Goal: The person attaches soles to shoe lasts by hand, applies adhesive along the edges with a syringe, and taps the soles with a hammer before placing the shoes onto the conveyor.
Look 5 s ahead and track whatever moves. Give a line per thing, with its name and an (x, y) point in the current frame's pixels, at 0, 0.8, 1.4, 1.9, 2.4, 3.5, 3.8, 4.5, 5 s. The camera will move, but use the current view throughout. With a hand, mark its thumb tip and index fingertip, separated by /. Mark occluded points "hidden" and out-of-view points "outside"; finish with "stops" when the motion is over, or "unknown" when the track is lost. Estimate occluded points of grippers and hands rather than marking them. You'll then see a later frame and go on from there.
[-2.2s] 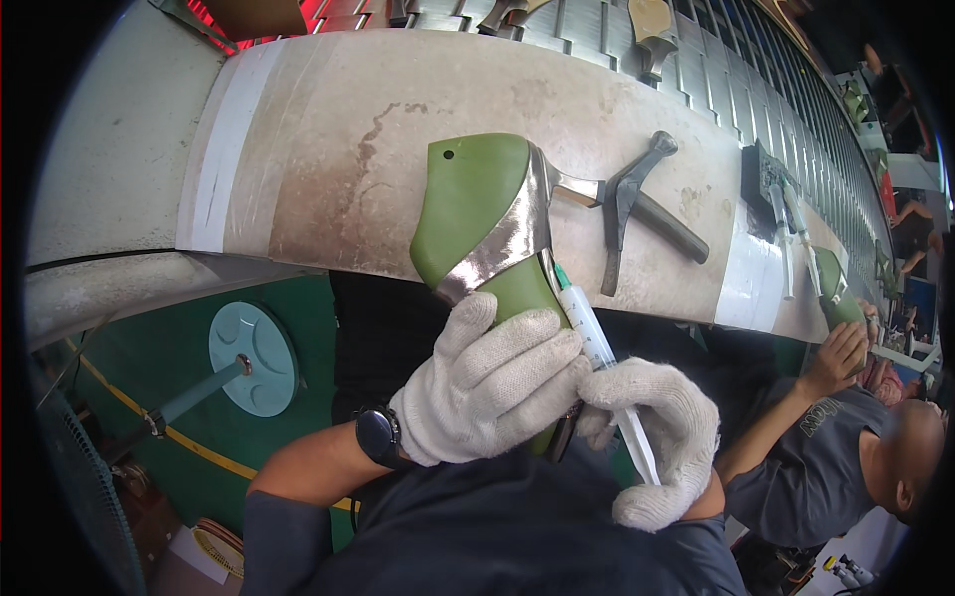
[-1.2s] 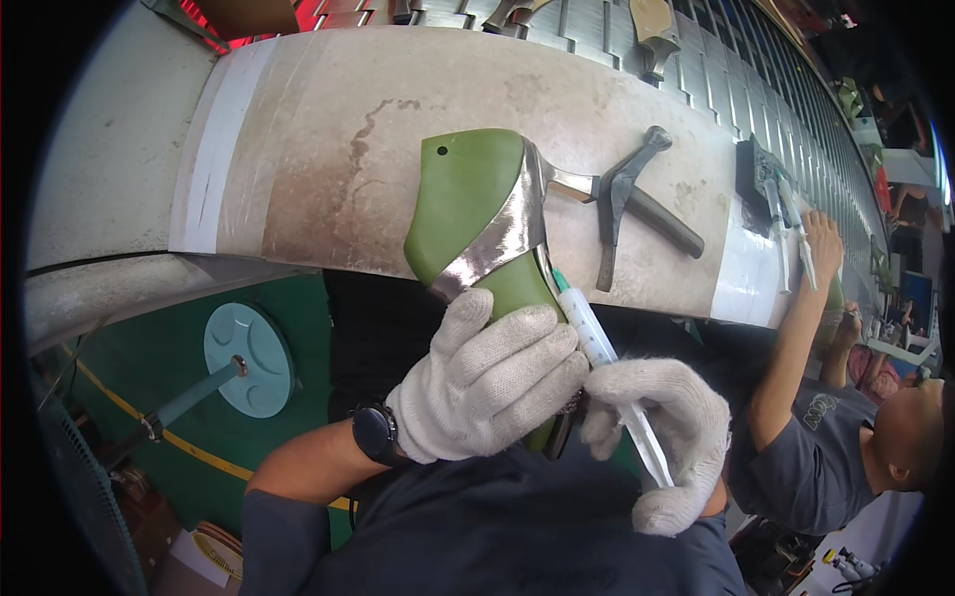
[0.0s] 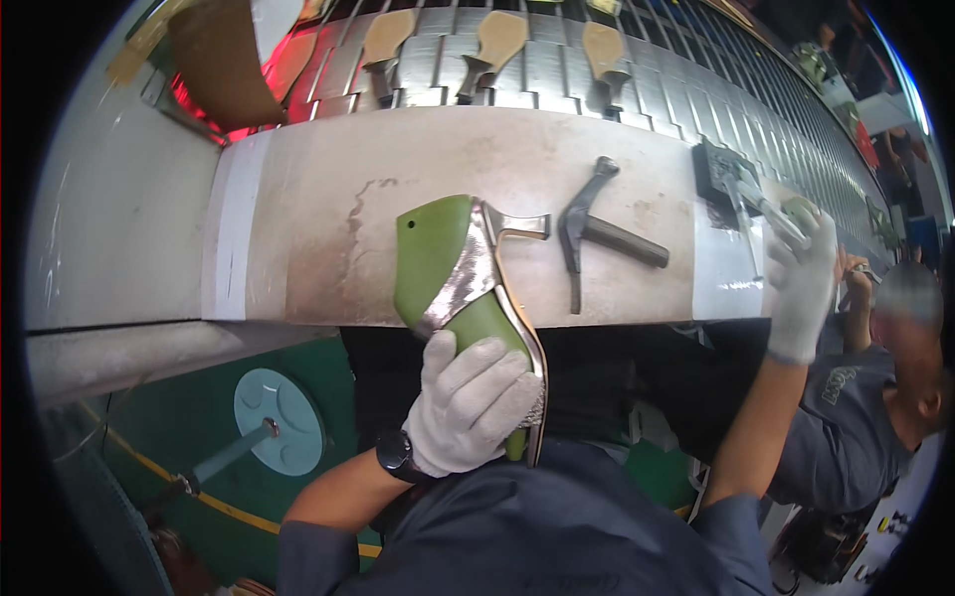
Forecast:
green shoe last with silver heeled sandal: (475, 305) (353, 347) (193, 190) (183, 206) stops
tan sole with silver heel: (606, 63) (606, 63) (606, 63) (626, 60) (590, 97) (573, 135) (569, 150) (499, 157) (495, 158)
green shoe last with silver sandal upper: hidden outside outside outside outside (317, 161) (302, 181) (293, 185) (290, 197)
left hand: (537, 402)/(530, 377) (352, 382)/(384, 325) (211, 194)/(170, 180) (424, 261)/(412, 176) (624, 19)/outside (324, 266)/(275, 189) (322, 261)/(263, 224) (315, 250)/(260, 216) (315, 258)/(259, 223)
right hand: (825, 220)/(800, 205) (423, 452)/(401, 323) (521, 181)/(518, 156) (631, 82)/(641, 84) (588, 147)/(601, 135) (532, 194)/(544, 168) (548, 209)/(563, 191) (517, 181)/(504, 145) (540, 149)/(511, 217)

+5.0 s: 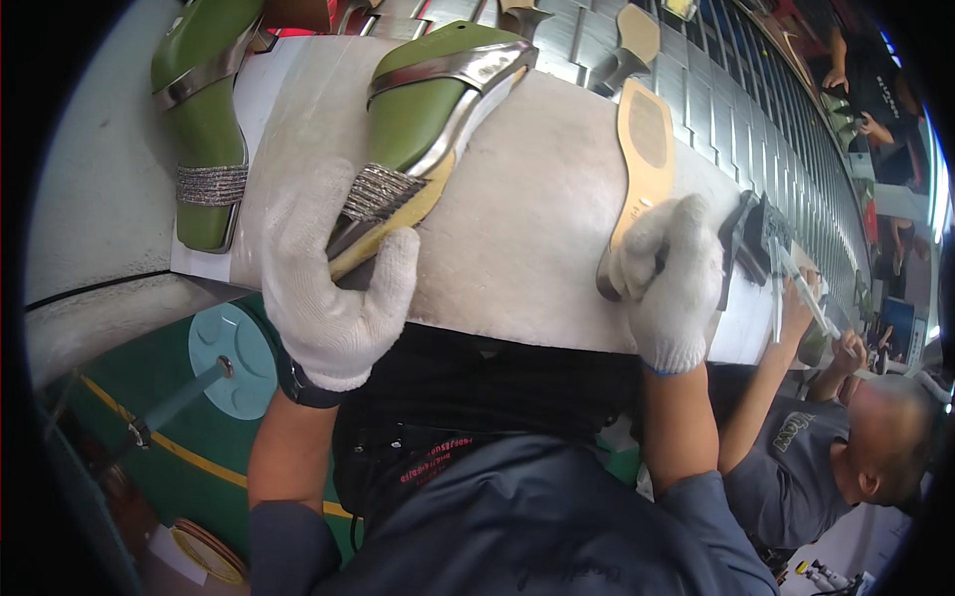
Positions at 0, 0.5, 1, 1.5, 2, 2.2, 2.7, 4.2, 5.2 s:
tan sole with silver heel: (643, 179) (645, 188) (661, 215) (620, 314) (711, 332) (789, 270) (822, 247) (702, 435) (664, 489)
green shoe last with silver sandal upper: (422, 142) (422, 151) (317, 161) (537, 214) (664, 338) (702, 369) (714, 307) (765, 458) (772, 540)
left hand: (396, 222)/(337, 159) (383, 226)/(297, 170) (237, 61)/outside outside (764, 220)/(725, 86) (783, 304)/(764, 151) (798, 225)/(755, 75) (718, 535)/(815, 332) (769, 587)/(770, 388)
right hand: (692, 192)/(638, 244) (623, 255)/(668, 214) (649, 296)/(665, 277) (614, 346)/(590, 338) (674, 369)/(656, 333) (751, 318)/(741, 240) (770, 269)/(755, 202) (668, 448)/(623, 405) (607, 472)/(579, 458)

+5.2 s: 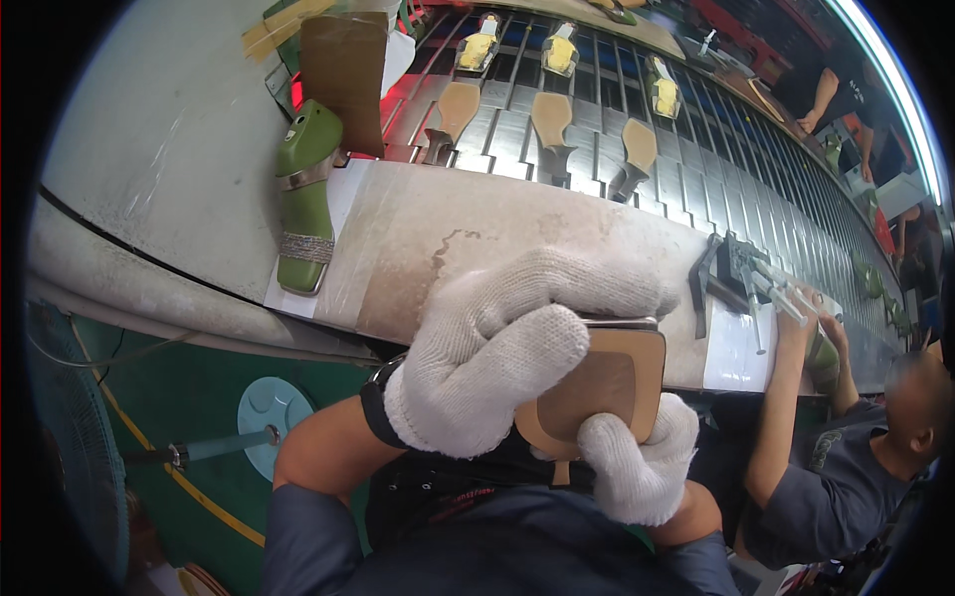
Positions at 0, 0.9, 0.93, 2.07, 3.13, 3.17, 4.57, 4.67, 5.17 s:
tan sole with silver heel: (594, 390) (622, 279) (629, 278) (492, 360) (516, 330) (515, 331) (577, 320) (583, 323) (505, 353)
green shoe last with silver sandal upper: (604, 323) (559, 288) (560, 288) (532, 307) (534, 278) (534, 278) (535, 287) (537, 295) (483, 314)
left hand: (582, 317)/(631, 294) (532, 121)/(590, 123) (546, 127)/(599, 125) (466, 222)/(476, 225) (489, 332)/(456, 292) (491, 336)/(458, 290) (598, 214)/(584, 188) (575, 222)/(577, 199) (432, 223)/(524, 252)
right hand: (571, 415)/(554, 416) (649, 280)/(605, 253) (653, 278)/(611, 251) (518, 404)/(523, 380) (554, 332)/(570, 321) (560, 331)/(572, 319) (676, 271)/(675, 229) (647, 280)/(662, 216) (536, 366)/(510, 321)

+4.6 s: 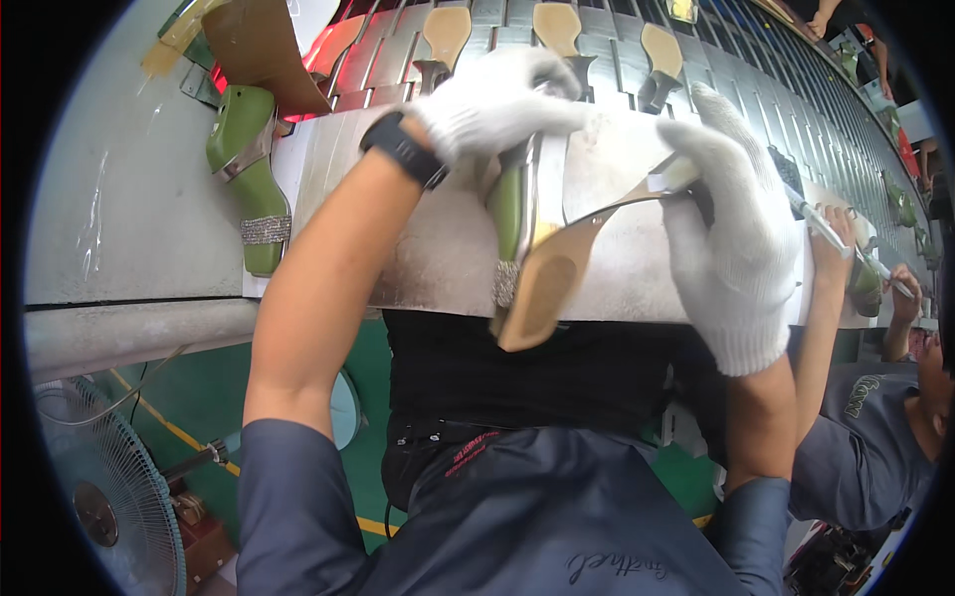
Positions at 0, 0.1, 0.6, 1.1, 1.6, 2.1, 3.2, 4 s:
tan sole with silver heel: (570, 253) (572, 259) (466, 314) (463, 309) (463, 309) (494, 267) (566, 248) (573, 254)
green shoe last with silver sandal upper: (521, 216) (518, 228) (435, 269) (431, 270) (433, 264) (516, 251) (524, 255) (535, 261)
left hand: (584, 120)/(566, 93) (551, 134)/(554, 106) (340, 179)/(487, 180) (326, 185)/(491, 181) (326, 193)/(495, 185) (463, 103)/(498, 115) (541, 95)/(569, 104) (544, 107)/(561, 99)
right hand: (689, 186)/(679, 130) (648, 200)/(655, 112) (511, 322)/(459, 278) (514, 308)/(456, 254) (511, 302)/(450, 246) (517, 175)/(513, 153) (553, 220)/(571, 202) (541, 201)/(556, 149)

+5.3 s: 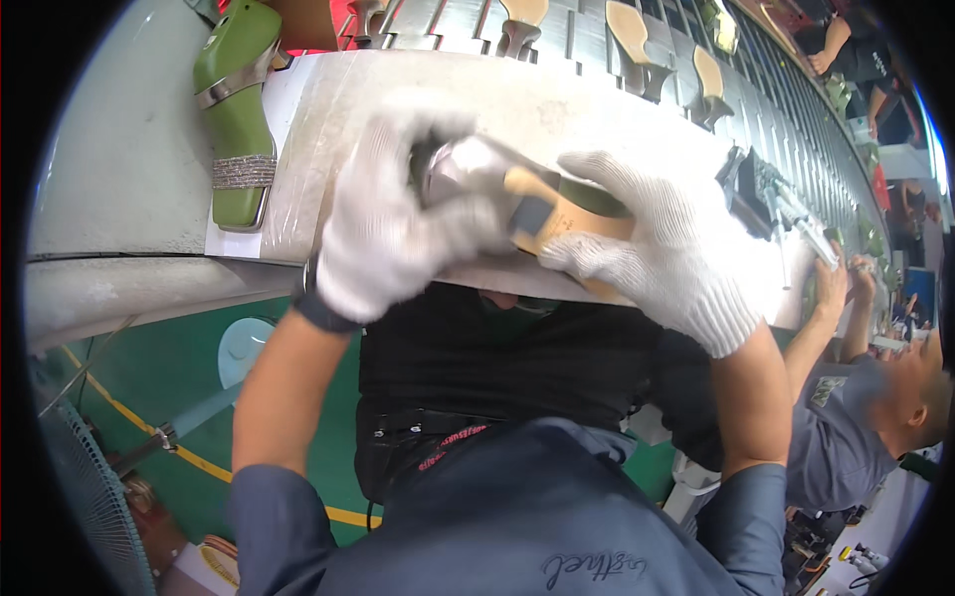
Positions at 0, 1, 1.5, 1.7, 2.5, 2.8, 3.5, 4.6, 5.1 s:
cobbler's hammer: (733, 188) (733, 188) (733, 188) (733, 188) (733, 188) (740, 200) (698, 257) (760, 175) (705, 270)
tan sole with silver heel: (564, 226) (539, 254) (545, 241) (576, 239) (555, 246) (593, 238) (609, 221) (611, 229) (565, 263)
green shoe last with silver sandal upper: (545, 186) (549, 191) (548, 192) (574, 189) (567, 183) (576, 189) (592, 193) (616, 201) (586, 197)
left hand: (520, 218)/(475, 119) (517, 230)/(520, 147) (514, 225)/(524, 150) (510, 221)/(526, 145) (518, 237)/(527, 139) (526, 243)/(540, 142) (572, 233)/(627, 135) (581, 238)/(644, 139) (578, 205)/(605, 141)
right hand: (563, 247)/(578, 158) (570, 236)/(585, 219) (581, 221)/(583, 172) (611, 229)/(633, 133) (573, 208)/(604, 119) (728, 197)/(737, 163) (695, 239)/(693, 194) (704, 161)/(694, 139) (653, 260)/(659, 208)

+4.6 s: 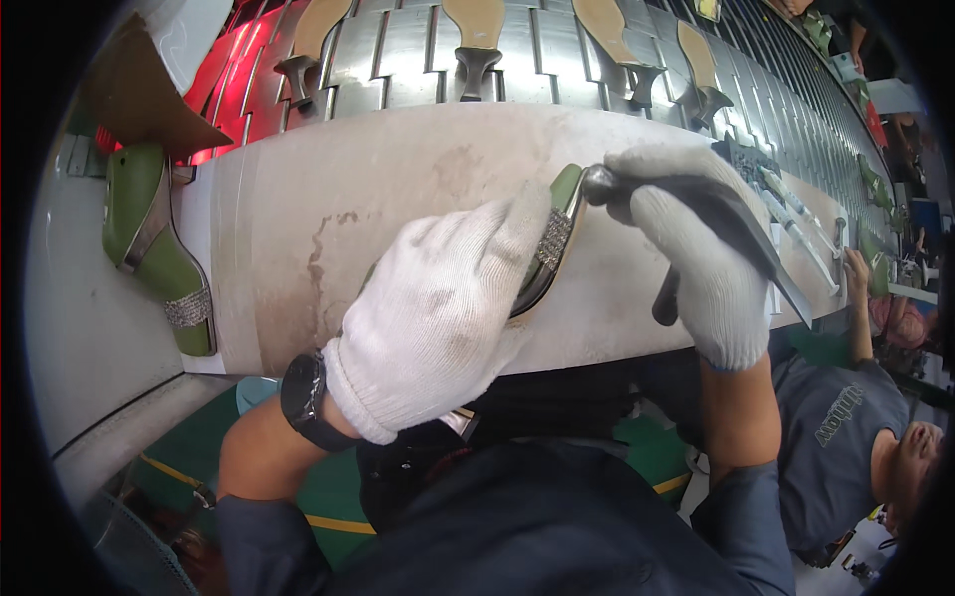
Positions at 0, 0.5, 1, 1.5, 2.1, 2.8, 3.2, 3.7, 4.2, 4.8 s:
cobbler's hammer: (713, 221) (625, 378) (558, 425) (523, 427) (557, 424) (560, 420) (783, 307) (728, 261) (634, 170) (710, 587)
tan sole with silver heel: (522, 313) (473, 364) (464, 372) (494, 338) (482, 357) (507, 333) (531, 301) (538, 289) (488, 242) (583, 330)
green shoe last with silver sandal upper: (525, 276) (487, 281) (485, 288) (477, 289) (479, 290) (480, 282) (510, 271) (514, 274) (450, 225) (514, 353)
left hand: (499, 316)/(547, 193) (479, 295)/(503, 201) (470, 300)/(480, 221) (464, 293)/(474, 220) (464, 299)/(462, 227) (470, 301)/(466, 217) (541, 291)/(503, 204) (534, 287)/(511, 206) (501, 247)/(457, 140) (628, 372)/(690, 175)
right hand: (636, 200)/(622, 170) (572, 348)/(562, 301) (519, 390)/(511, 349) (479, 416)/(469, 376) (525, 379)/(523, 347) (508, 411)/(502, 371) (760, 297)/(742, 224) (622, 266)/(603, 210) (595, 155)/(582, 138) (658, 595)/(731, 555)

